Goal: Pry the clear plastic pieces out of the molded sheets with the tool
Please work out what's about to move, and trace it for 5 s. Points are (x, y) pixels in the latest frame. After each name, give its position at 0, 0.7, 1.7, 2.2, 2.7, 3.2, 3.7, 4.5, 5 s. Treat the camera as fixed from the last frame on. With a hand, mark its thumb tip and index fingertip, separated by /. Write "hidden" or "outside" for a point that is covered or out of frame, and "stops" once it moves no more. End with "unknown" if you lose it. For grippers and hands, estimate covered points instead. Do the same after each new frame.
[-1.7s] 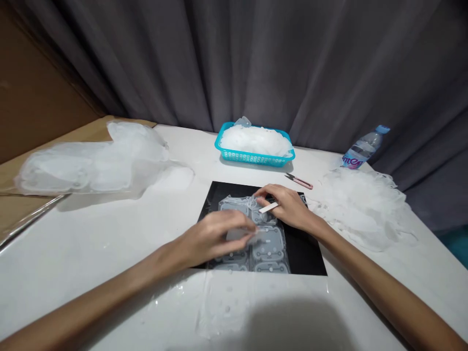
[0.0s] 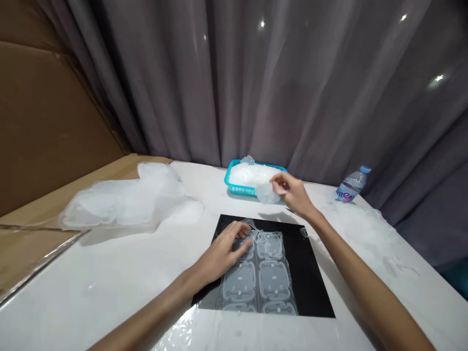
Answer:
white flat pry tool: hidden (302, 249) (308, 243) (304, 243) (328, 250) (322, 296) (317, 296) (277, 275) (278, 275)
clear plastic piece: (267, 191) hidden hidden (260, 163) (280, 225) (280, 254) (280, 264) (252, 163) hidden
left hand: (252, 240)/(251, 233) (254, 268)/(259, 247) (269, 219)/(267, 221) (266, 165)/(261, 160) (288, 226)/(279, 221) (272, 253)/(282, 255) (273, 258)/(280, 258) (257, 154)/(254, 151) (256, 158)/(257, 160)
right hand: (273, 181)/(270, 182) (291, 233)/(279, 247) (282, 247)/(284, 248) (280, 244)/(281, 248) (312, 226)/(298, 223) (298, 258)/(296, 257) (294, 260)/(291, 257) (269, 256)/(271, 248) (271, 254)/(272, 249)

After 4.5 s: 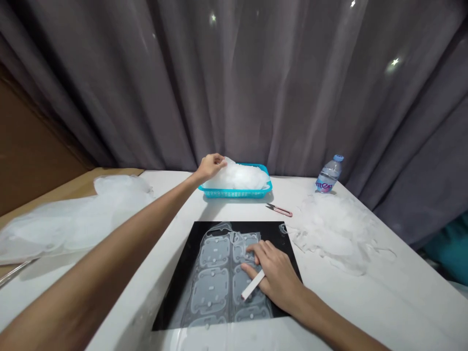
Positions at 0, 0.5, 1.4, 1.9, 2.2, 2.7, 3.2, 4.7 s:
white flat pry tool: (253, 285) (254, 284) (294, 249) (286, 258) (283, 258) (282, 261) (280, 266) (297, 229)
clear plastic piece: (244, 249) (244, 249) (244, 249) (244, 249) (244, 249) (244, 249) (244, 249) (264, 218)
left hand: (230, 157)/(228, 154) (227, 163)/(229, 164) (253, 280)/(259, 253) (254, 277)/(258, 245) (253, 279)/(259, 247) (253, 277)/(259, 245) (253, 276)/(259, 245) (252, 274)/(250, 219)
right hand: (244, 265)/(247, 256) (246, 263)/(248, 257) (275, 236)/(267, 251) (260, 263)/(260, 262) (257, 263)/(257, 266) (258, 263)/(257, 266) (256, 265)/(255, 267) (278, 213)/(273, 214)

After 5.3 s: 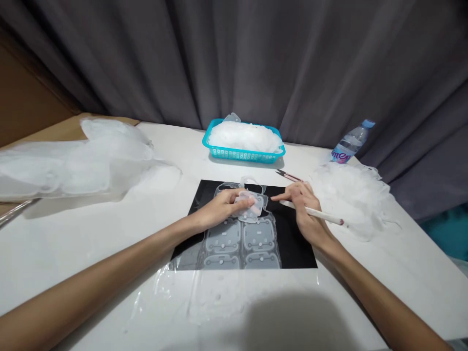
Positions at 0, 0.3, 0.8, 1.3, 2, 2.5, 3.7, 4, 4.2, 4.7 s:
white flat pry tool: (313, 212) (279, 220) (278, 222) (279, 220) (282, 206) (287, 214) (263, 204) (278, 194) (279, 202) (283, 230)
clear plastic piece: (249, 205) (250, 207) (250, 206) (250, 208) (247, 218) (249, 217) (250, 211) (250, 209) (249, 213) (254, 209)
left hand: (258, 199)/(257, 205) (259, 201)/(258, 205) (260, 202)/(259, 206) (263, 209)/(262, 208) (260, 223)/(255, 222) (260, 205)/(256, 222) (256, 223)/(257, 226) (251, 201)/(251, 210) (253, 201)/(253, 213) (250, 204)/(260, 206)
right hand: (290, 190)/(272, 200) (270, 203)/(265, 213) (267, 209)/(266, 214) (264, 208)/(263, 212) (273, 203)/(272, 207) (271, 199)/(263, 198) (264, 203)/(264, 203) (269, 189)/(264, 189) (262, 206)/(260, 206) (268, 210)/(262, 204)

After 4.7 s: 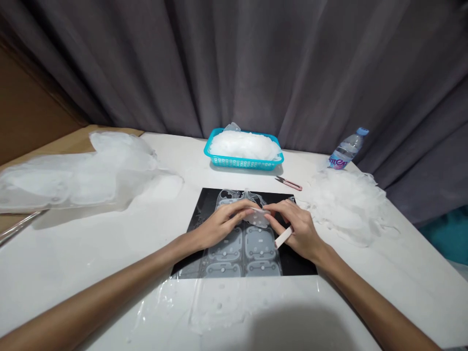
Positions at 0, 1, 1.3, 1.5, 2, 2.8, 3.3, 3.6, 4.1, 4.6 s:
white flat pry tool: (283, 237) (258, 122) (265, 142) (279, 202) (262, 230) (259, 233) (264, 241) (263, 239) (255, 252) (286, 211)
clear plastic piece: (255, 216) (251, 137) hidden hidden hidden hidden hidden hidden hidden hidden
clear plastic piece: (227, 214) (227, 214) (227, 214) (227, 214) (227, 214) (227, 214) (227, 214) (227, 214) (227, 214) (245, 197)
left hand: (251, 211)/(261, 213) (234, 193)/(230, 190) (235, 196)/(233, 198) (224, 231)/(227, 214) (226, 244)/(235, 222) (230, 244)/(236, 218) (229, 241)/(236, 215) (229, 242)/(236, 215) (228, 242)/(236, 210) (227, 233)/(230, 210)
right hand: (269, 217)/(262, 211) (251, 122)/(254, 129) (263, 137)/(257, 145) (267, 185)/(247, 192) (235, 230)/(235, 233) (233, 232)/(233, 233) (240, 235)/(235, 236) (238, 235)/(234, 236) (230, 237)/(225, 229) (263, 195)/(257, 195)

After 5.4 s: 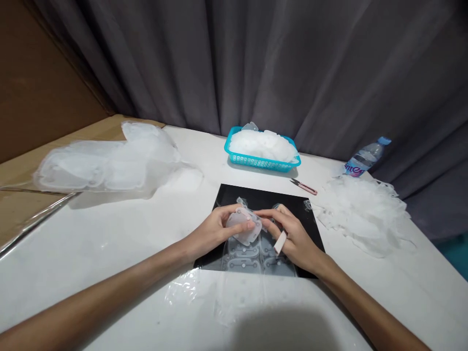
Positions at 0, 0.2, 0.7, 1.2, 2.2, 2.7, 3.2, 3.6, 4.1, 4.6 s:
white flat pry tool: (280, 242) (286, 236) (281, 239) (290, 228) (274, 225) (281, 248) (288, 241) (286, 239) (304, 141) (308, 198)
clear molded plastic sheet: (260, 258) (262, 259) (263, 270) (263, 261) (261, 252) (262, 262) (262, 262) (262, 262) (257, 253) (256, 250)
clear plastic piece: (244, 226) (246, 235) (253, 249) (248, 230) (247, 232) (246, 233) (247, 235) (247, 235) (274, 144) hidden
left hand: (256, 223)/(253, 224) (260, 233)/(257, 231) (259, 236)/(254, 253) (249, 220)/(243, 233) (256, 279)/(273, 283) (254, 232)/(251, 226) (255, 230)/(251, 220) (255, 226)/(248, 213) (250, 264)/(260, 235) (246, 263)/(262, 229)
right hand: (264, 223)/(253, 216) (265, 219)/(257, 220) (260, 232)/(265, 239) (270, 215)/(269, 227) (273, 222)/(272, 225) (262, 229)/(262, 225) (261, 228)/(259, 226) (259, 233)/(259, 220) (285, 135)/(283, 141) (311, 173)/(276, 186)

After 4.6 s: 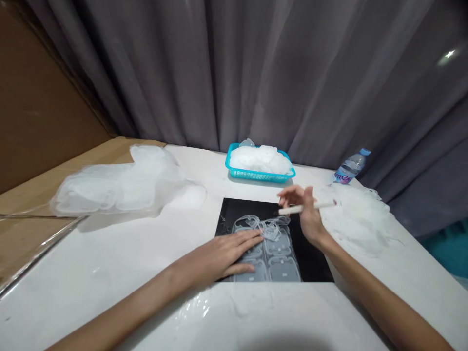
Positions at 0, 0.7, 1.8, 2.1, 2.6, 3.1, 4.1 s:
white flat pry tool: (307, 207) (315, 239) (313, 255) (312, 260) (317, 257) (308, 265) (322, 215)
clear plastic piece: (278, 243) (278, 243) (278, 243) (278, 243) (278, 243) (278, 243) (296, 204)
left hand: (256, 272)/(267, 238) (270, 254)/(277, 248) (282, 262)/(279, 237) (280, 262)/(279, 239) (280, 261)/(280, 236) (281, 261)/(285, 236) (282, 261)/(278, 208)
right hand: (308, 185)/(278, 197) (290, 241)/(287, 242) (290, 252)/(284, 251) (290, 253)/(283, 253) (292, 253)/(287, 253) (285, 250)/(276, 240) (305, 203)/(298, 206)

